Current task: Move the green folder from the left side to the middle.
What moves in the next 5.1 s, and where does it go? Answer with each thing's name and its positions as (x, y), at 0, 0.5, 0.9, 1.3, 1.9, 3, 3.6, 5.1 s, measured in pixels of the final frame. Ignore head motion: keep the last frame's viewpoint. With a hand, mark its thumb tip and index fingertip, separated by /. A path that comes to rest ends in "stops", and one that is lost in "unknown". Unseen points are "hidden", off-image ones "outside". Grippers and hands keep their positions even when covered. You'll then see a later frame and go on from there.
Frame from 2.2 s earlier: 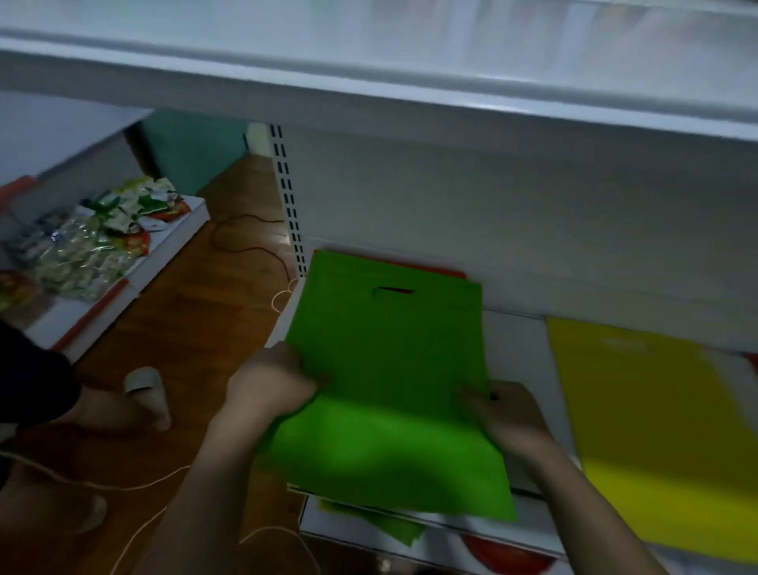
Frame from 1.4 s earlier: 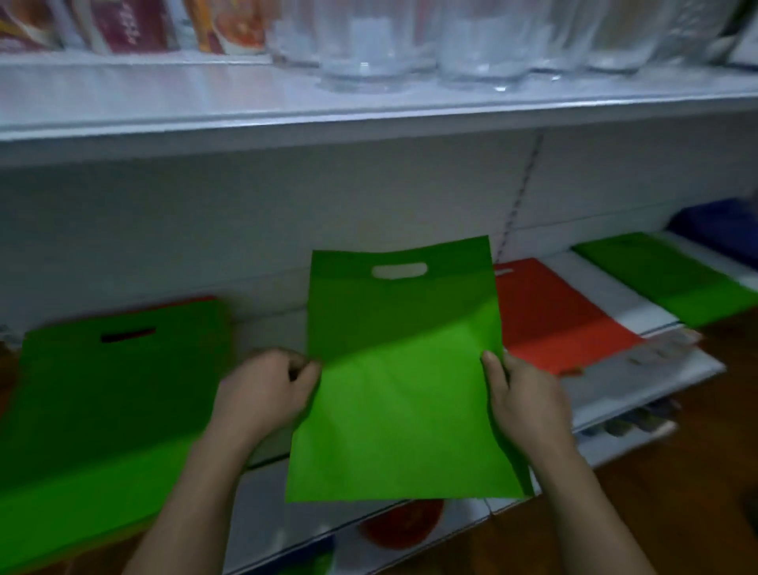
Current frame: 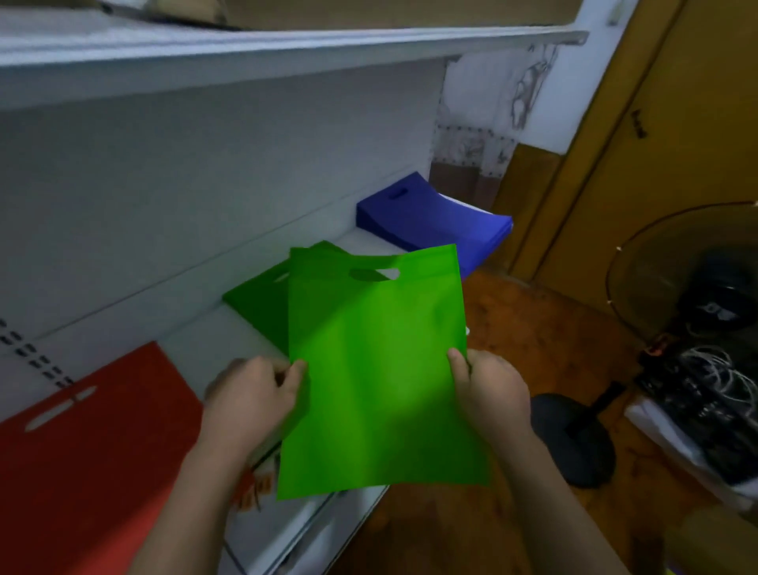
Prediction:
green bag with cut-out handle: (379, 368) (331, 320) (330, 324) (328, 323) (302, 289) stops
left hand: (301, 359)/(272, 399) (277, 328)/(263, 350) (282, 330)/(266, 345) (283, 329)/(276, 346) (267, 387)/(250, 396) unknown
right hand: (453, 346)/(463, 375) (364, 256)/(384, 273) (364, 269)/(374, 269) (367, 271)/(362, 262) (328, 306)/(314, 289) unknown

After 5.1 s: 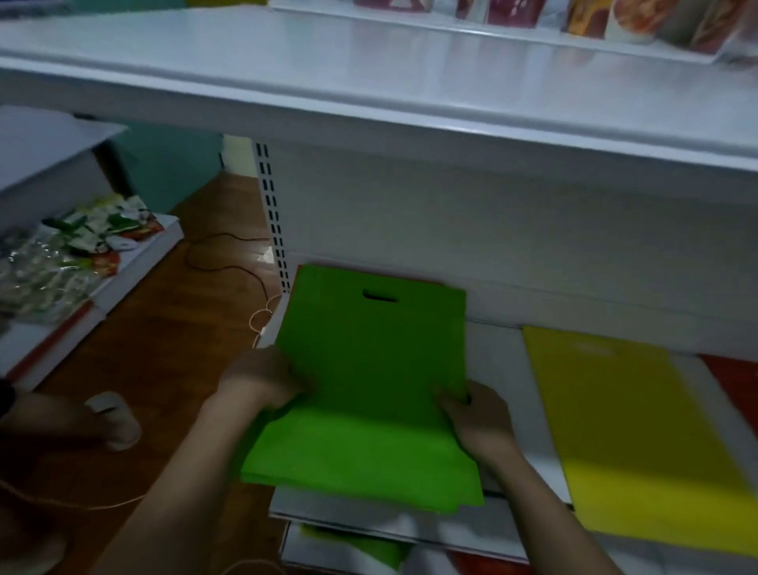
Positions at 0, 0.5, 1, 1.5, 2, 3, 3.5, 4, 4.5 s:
green bag with cut-out handle: (370, 385) (509, 419) outside outside outside outside outside outside outside
left hand: (315, 378)/(287, 389) (435, 391)/(407, 399) outside outside outside outside outside outside outside
right hand: (433, 386)/(437, 399) (629, 439)/(636, 474) outside unknown

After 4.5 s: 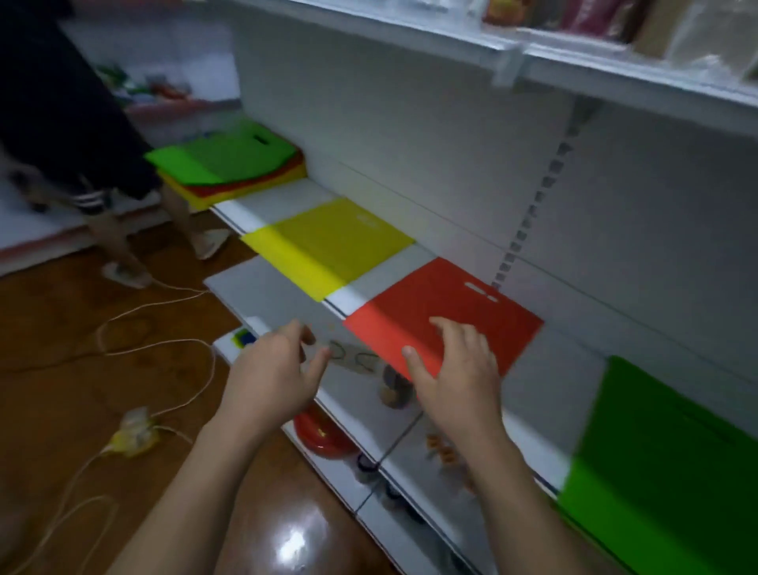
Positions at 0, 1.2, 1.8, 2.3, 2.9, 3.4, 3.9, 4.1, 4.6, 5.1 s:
green bag with cut-out handle: (225, 155) (225, 155) (225, 155) (227, 167) (226, 169) (253, 183) (304, 330) (318, 412) outside outside
left hand: (331, 342)/(313, 340) (150, 189)/(141, 194) (180, 142)/(171, 141) (195, 145)/(186, 143) (208, 154)/(201, 161) (234, 156)/(232, 160) (310, 267)/(315, 264) (337, 321)/(342, 314) (452, 453)/(424, 420) (608, 464)/(559, 438)
right hand: (409, 344)/(430, 321) (208, 193)/(219, 195) (230, 158)/(253, 188) (245, 176)/(250, 188) (247, 176)/(240, 188) (278, 198)/(264, 212) (319, 385)/(311, 425) (322, 550)/outside outside outside

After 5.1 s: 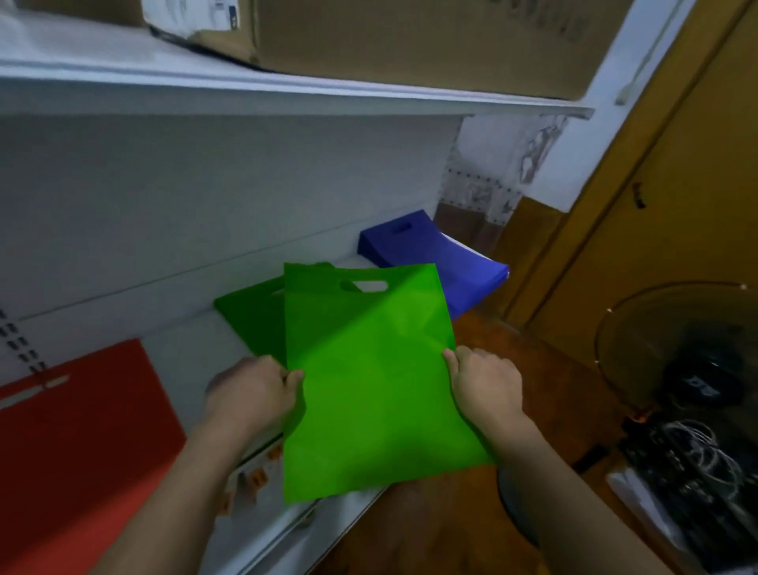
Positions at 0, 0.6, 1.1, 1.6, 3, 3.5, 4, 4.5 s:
green bag with cut-out handle: (374, 377) (335, 330) (328, 332) (321, 321) stops
left hand: (300, 367)/(267, 392) (275, 337)/(256, 355) (266, 339)/(254, 362) (251, 368)/(235, 399) unknown
right hand: (449, 363)/(465, 379) (380, 293)/(385, 308) (362, 291)/(373, 300) (323, 290)/(330, 285) unknown

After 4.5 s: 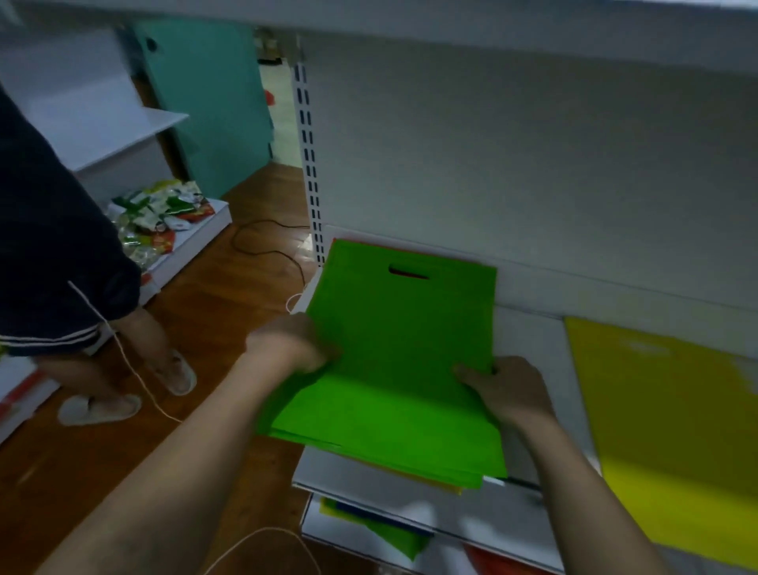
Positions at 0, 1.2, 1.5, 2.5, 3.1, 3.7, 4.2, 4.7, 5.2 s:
green bag with cut-out handle: (397, 356) outside outside outside outside outside outside stops
left hand: (342, 348)/(306, 346) outside outside outside outside outside outside outside outside
right hand: (453, 366)/(468, 387) outside unknown

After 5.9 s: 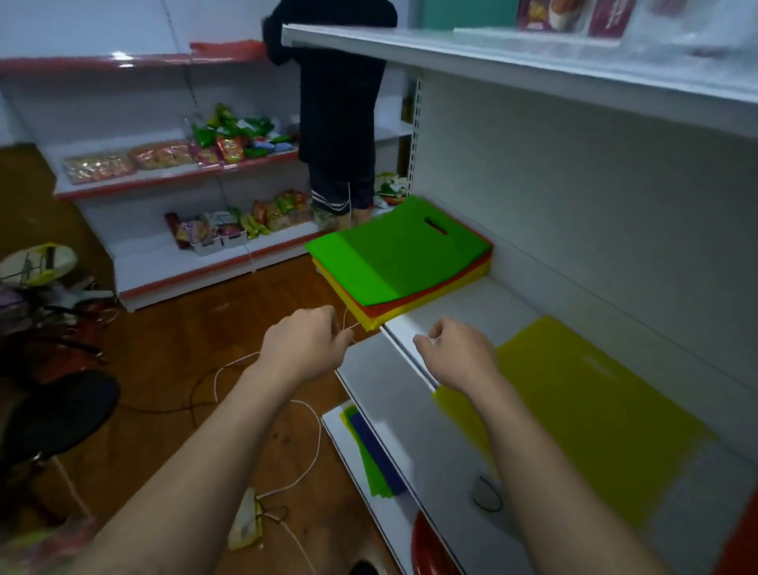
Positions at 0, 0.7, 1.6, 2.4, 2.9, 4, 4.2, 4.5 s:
green bag with cut-out handle: (399, 251) (399, 251) (395, 273) (486, 378) outside hidden hidden hidden
left hand: (353, 325)/(335, 331) (353, 254)/(338, 258) (369, 250)/(358, 247) (446, 309)/(430, 300) outside unknown
right hand: (420, 335)/(433, 338) (417, 266)/(441, 297) (417, 288)/(415, 300) (554, 441)/(547, 483) unknown

